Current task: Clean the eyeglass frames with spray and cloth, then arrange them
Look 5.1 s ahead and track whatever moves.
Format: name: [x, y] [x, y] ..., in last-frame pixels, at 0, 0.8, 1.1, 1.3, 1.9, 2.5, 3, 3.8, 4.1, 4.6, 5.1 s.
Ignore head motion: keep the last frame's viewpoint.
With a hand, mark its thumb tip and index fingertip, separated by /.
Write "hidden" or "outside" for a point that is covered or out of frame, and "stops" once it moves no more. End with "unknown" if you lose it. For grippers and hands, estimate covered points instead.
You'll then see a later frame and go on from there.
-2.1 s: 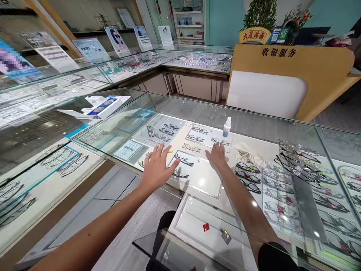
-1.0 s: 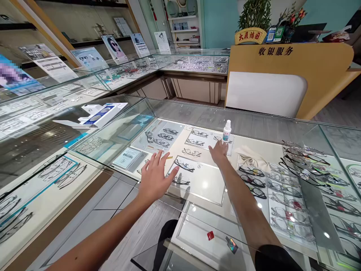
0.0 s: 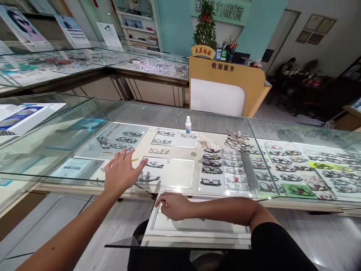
thin metal-rimmed eyeglasses: hidden [239, 135] [234, 127] [231, 121] [180, 219] [182, 167] [186, 145] stops
right hand: [164, 211]/[157, 214] [242, 137]/[237, 135] unknown

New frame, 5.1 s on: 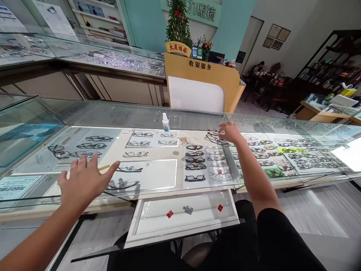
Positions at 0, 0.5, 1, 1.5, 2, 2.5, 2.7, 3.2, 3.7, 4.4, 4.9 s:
brown-rimmed eyeglasses: hidden [217, 135] [218, 127] [128, 232] [155, 198] [154, 167] [154, 166] [155, 164] [157, 158] [157, 156] [160, 156]
dark round-rimmed eyeglasses: [217, 135] [217, 136] [220, 127] [137, 235] [159, 198] [156, 169] [157, 167] [158, 166] [161, 168] [161, 168] [156, 167]
right hand: [221, 134]/[219, 134] [217, 134]/[220, 137] [219, 127]/[221, 130] [154, 233]/[157, 240] [166, 199]/[169, 204] [161, 168]/[161, 171] [161, 167]/[162, 170] [162, 163]/[164, 164] [163, 159]/[163, 160] [162, 155]/[164, 157] [162, 166]/[163, 169]

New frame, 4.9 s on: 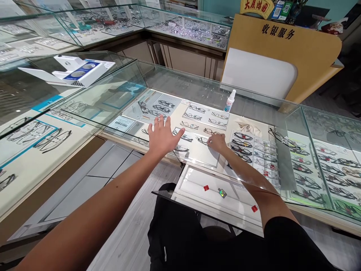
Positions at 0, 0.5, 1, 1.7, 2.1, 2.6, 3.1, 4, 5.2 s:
black thin-rimmed eyeglasses: [283, 139] [283, 139] [283, 139] [281, 136] [269, 139] [198, 196] [202, 157] [204, 155] [204, 155]
white cabinet flap with red stickers: [221, 196] [221, 196] [221, 196] [221, 196] [221, 196] [221, 196] [221, 196] [226, 200] [232, 187]
right hand: [210, 142]/[209, 145] [208, 142]/[208, 142] [208, 182]/[200, 181] [288, 136]/[286, 135] [277, 143]/[275, 144] [209, 197]/[208, 201] [208, 159]/[206, 161] [195, 203]/[195, 194] [264, 191]/[276, 164]

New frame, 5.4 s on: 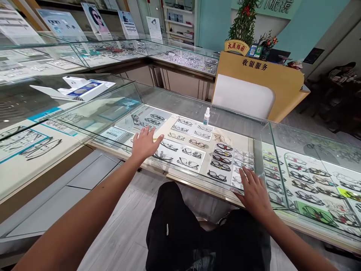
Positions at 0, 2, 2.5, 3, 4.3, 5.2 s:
white cabinet flap with red stickers: [208, 187] hidden [194, 189] stops
plain white cabinet flap: [125, 158] [125, 158] [125, 158] [125, 158] [90, 175] [116, 178]

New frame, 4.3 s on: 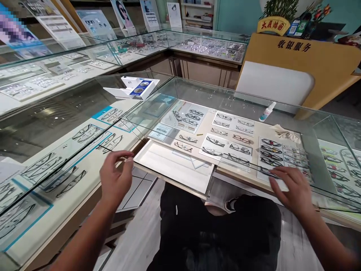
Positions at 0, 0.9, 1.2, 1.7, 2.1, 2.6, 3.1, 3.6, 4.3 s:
black half-rim eyeglasses: [212, 152] [212, 152] [212, 152] [208, 155] [195, 167] [264, 144] [252, 145] [239, 148] [239, 148]
left hand: [132, 159]/[132, 155] [207, 154]/[208, 154] [213, 150]/[211, 151] [210, 153]/[208, 153] [193, 166]/[190, 160] [266, 146]/[250, 143] [245, 141]/[243, 144] [245, 153]/[247, 152] [213, 145]/[215, 141]
right hand: [271, 180]/[269, 173] [262, 155]/[260, 158] [297, 165]/[295, 167] [297, 166]/[293, 167] stops

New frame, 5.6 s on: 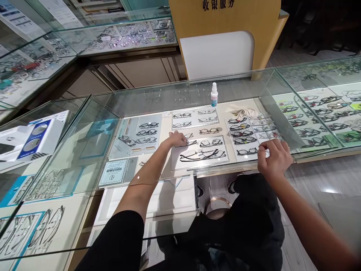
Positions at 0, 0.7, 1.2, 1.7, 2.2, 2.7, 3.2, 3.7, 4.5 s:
black narrow-framed eyeglasses: [189, 143] [178, 168] [169, 206] [187, 267] [223, 112] [201, 137] [203, 138] [202, 139] [198, 139]
left hand: [186, 145]/[183, 145] [177, 171]/[176, 173] [166, 207]/[164, 211] [182, 253]/[173, 253] [222, 112]/[221, 118] [201, 137]/[199, 140] [198, 146]/[199, 141] [202, 141]/[196, 143] [197, 134]/[200, 130]

